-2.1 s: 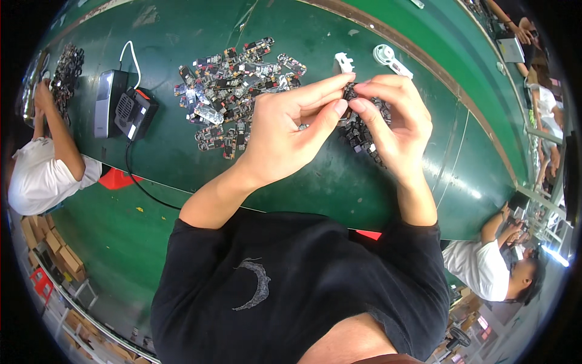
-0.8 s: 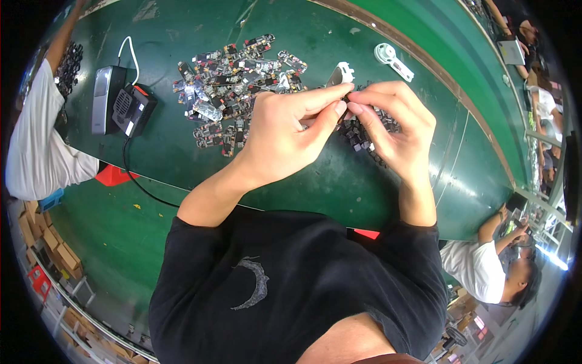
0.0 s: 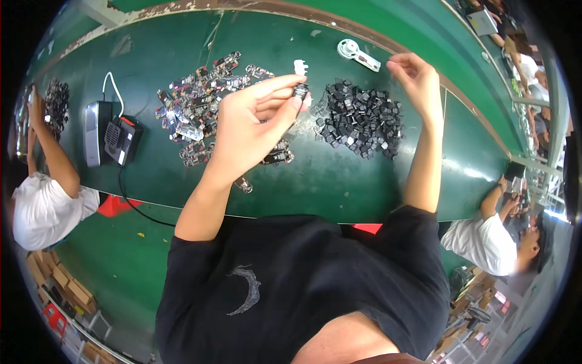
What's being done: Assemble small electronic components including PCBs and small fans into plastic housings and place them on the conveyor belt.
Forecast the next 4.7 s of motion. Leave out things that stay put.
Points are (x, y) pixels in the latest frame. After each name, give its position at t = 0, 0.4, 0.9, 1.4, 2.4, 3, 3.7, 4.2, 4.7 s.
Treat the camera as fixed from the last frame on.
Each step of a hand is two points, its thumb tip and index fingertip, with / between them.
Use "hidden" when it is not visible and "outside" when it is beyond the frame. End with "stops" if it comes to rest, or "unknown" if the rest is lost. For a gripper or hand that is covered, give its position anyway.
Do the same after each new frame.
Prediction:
white plastic fan housing: (300, 70) (333, 72) (358, 74) (342, 60) (315, 68) (330, 55) (334, 73) (334, 103) (333, 95)
small circuit board: (300, 91) (288, 88) (287, 87) (301, 89) (295, 90) (309, 79) (297, 96) (309, 107) (298, 107)
small black plastic cap: hidden hidden hidden (317, 91) (300, 88) hidden hidden hidden hidden
left hand: (294, 103)/(301, 79) (286, 94)/(293, 74) (287, 95)/(290, 73) (298, 99)/(295, 67) (293, 100)/(292, 76) (284, 89)/(296, 65) (272, 77)/(276, 52) (298, 103)/(294, 53) (292, 95)/(283, 48)
right hand: (388, 64)/(389, 60) (374, 79)/(378, 79) (376, 91)/(375, 86) (334, 92)/(314, 82) (312, 95)/(307, 83) (312, 91)/(317, 75) (313, 105)/(307, 96) (315, 106)/(306, 100) (303, 109)/(304, 99)

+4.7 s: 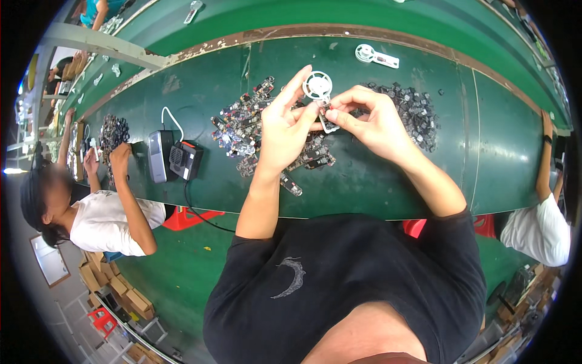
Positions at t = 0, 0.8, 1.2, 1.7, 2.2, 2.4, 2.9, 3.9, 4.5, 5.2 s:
white plastic fan housing: (321, 100) (322, 89) (332, 46) (461, 39) stops
white plastic fan housing: hidden outside outside (437, 4) outside outside (422, 57) (350, 101) (334, 104) (358, 104)
white plastic fan housing: outside outside outside outside outside outside (416, 57) (408, 65) stops
left hand: (320, 106)/(303, 67) (325, 113)/(304, 69) (326, 107)/(290, 62) (304, 102)/(292, 74) (297, 100)/(290, 78) (295, 94)/(289, 74) (327, 108)/(324, 85) (311, 106)/(297, 80) (318, 103)/(302, 78) (320, 131)/(322, 113)
right hand: (331, 116)/(332, 107) (329, 113)/(332, 98) (337, 61)/(334, 55) (413, 7)/outside outside outside (417, 73)/(415, 45) (347, 111)/(348, 97) (350, 101)/(352, 90) (365, 86)/(356, 75)

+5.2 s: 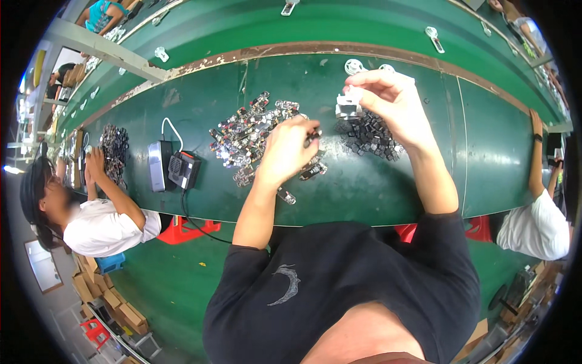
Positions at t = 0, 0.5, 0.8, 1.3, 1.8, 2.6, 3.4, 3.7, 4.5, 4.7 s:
white plastic fan housing: (347, 105) (330, 133) (317, 131) (324, 134) (323, 131) (304, 122) (313, 97) (328, 94) stops
small circuit board: (312, 137) (306, 105) (307, 108) (308, 112) (313, 113) hidden (311, 105) (321, 111) stops
small black plastic cap: hidden hidden hidden hidden hidden hidden (353, 108) (343, 110) (321, 109) hidden
left hand: (314, 140)/(316, 123) (293, 107)/(300, 93) (302, 110)/(312, 98) (308, 109)/(310, 101) (314, 121)/(309, 113) (297, 109)/(294, 105) (312, 115)/(313, 101) (319, 120)/(321, 99) (321, 122)/(320, 104) (313, 114)/(319, 101)
right hand: (355, 93)/(347, 84) (335, 123)/(324, 112) (328, 121)/(323, 109) (331, 127)/(331, 108) (332, 126)/(334, 117) (346, 86)/(342, 81) (354, 109)/(355, 105) (350, 111)/(342, 103) (331, 117)/(328, 109) (327, 123)/(328, 107)

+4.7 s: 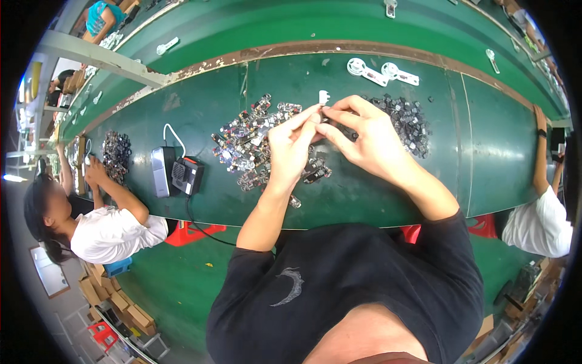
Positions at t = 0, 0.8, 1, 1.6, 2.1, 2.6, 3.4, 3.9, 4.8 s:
white plastic fan housing: (324, 98) (313, 105) (301, 107) (312, 120) (309, 118) (313, 119) (314, 112) (324, 18) (376, 22)
white plastic fan housing: (166, 45) (166, 45) (166, 45) (166, 45) (166, 45) (166, 45) (166, 45) (166, 45) (229, 12)
small circuit board: (323, 116) (337, 92) (319, 124) (324, 132) (319, 131) (319, 131) hidden hidden hidden
left hand: (314, 118)/(319, 104) (296, 117)/(309, 92) (300, 113)/(296, 97) (315, 125)/(301, 87) (313, 122)/(294, 83) (313, 128)/(297, 87) (325, 134)/(306, 88) (295, 113)/(274, 87) (312, 131)/(305, 122)
right hand: (328, 128)/(328, 111) (346, 98)/(347, 91) (330, 126)/(326, 121) (329, 131)/(324, 129) (323, 130)/(323, 126) (327, 133)/(326, 126) (322, 130)/(323, 111) (323, 25)/(328, 26) (255, 24)/(253, 10)

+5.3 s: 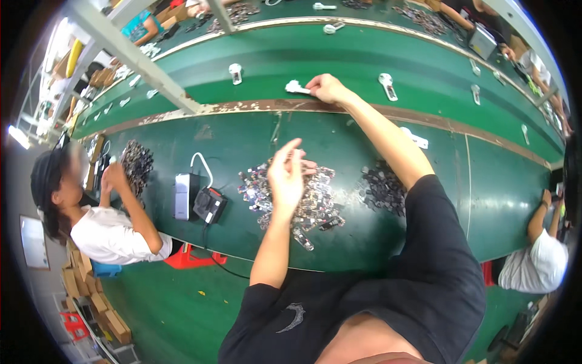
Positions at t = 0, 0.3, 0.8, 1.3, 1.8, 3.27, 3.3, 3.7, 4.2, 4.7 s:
white plastic fan housing: (298, 88) (321, 165) (360, 185) (373, 179) (358, 193) (361, 189) (358, 190) (356, 189) (359, 185) (366, 184)
small circuit board: hidden hidden hidden hidden (313, 168) (326, 170) (327, 171) (329, 172) (330, 175) (336, 171)
left hand: (297, 153)/(296, 141) (284, 155)/(288, 145) (317, 177)/(315, 160) (307, 167)/(317, 147) (311, 168)/(315, 154) (329, 179)/(323, 157) (329, 179)/(323, 157) (329, 180)/(324, 158) (327, 179)/(329, 160) (334, 178)/(328, 153)
right hand: (309, 93)/(304, 90) (322, 165)/(318, 160) (341, 177)/(342, 173) (349, 156)/(346, 147) (341, 178)/(333, 168) (342, 176)/(339, 165) (340, 178)/(338, 166) (337, 180)/(335, 168) (339, 178)/(337, 169) (344, 172)/(342, 161)

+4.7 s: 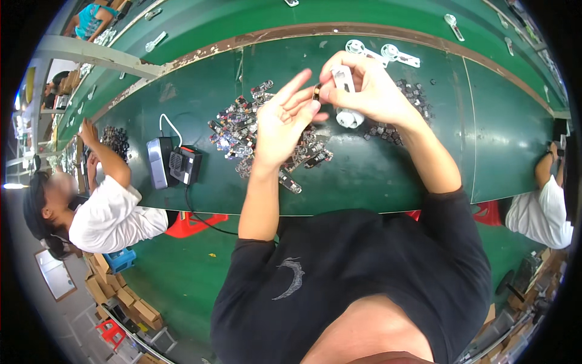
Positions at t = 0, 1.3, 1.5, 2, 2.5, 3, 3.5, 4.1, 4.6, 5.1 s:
white plastic fan housing: (346, 96) (299, 72) (306, 71) (312, 77) (302, 80) (305, 83) (306, 92) (300, 100) (304, 97) (306, 97)
small circuit board: (316, 94) (301, 91) (306, 94) (315, 101) (312, 97) (327, 89) (322, 73) (317, 111) stops
small black plastic cap: hidden hidden (335, 88) (318, 95) (312, 95) hidden hidden hidden hidden hidden
left hand: (316, 102)/(307, 75) (298, 98)/(298, 78) (303, 102)/(303, 78) (313, 109)/(312, 84) (313, 106)/(310, 85) (310, 97)/(317, 83) (292, 93)/(310, 76) (305, 99)/(291, 67) (305, 103)/(287, 68) (305, 101)/(286, 67)
right hand: (326, 93)/(323, 81) (338, 90)/(334, 88) (345, 88)/(336, 86) (329, 96)/(321, 86) (322, 96)/(320, 90) (332, 97)/(329, 83) (334, 76)/(329, 71) (319, 111)/(314, 111) (318, 109)/(318, 106) (318, 111)/(318, 103)

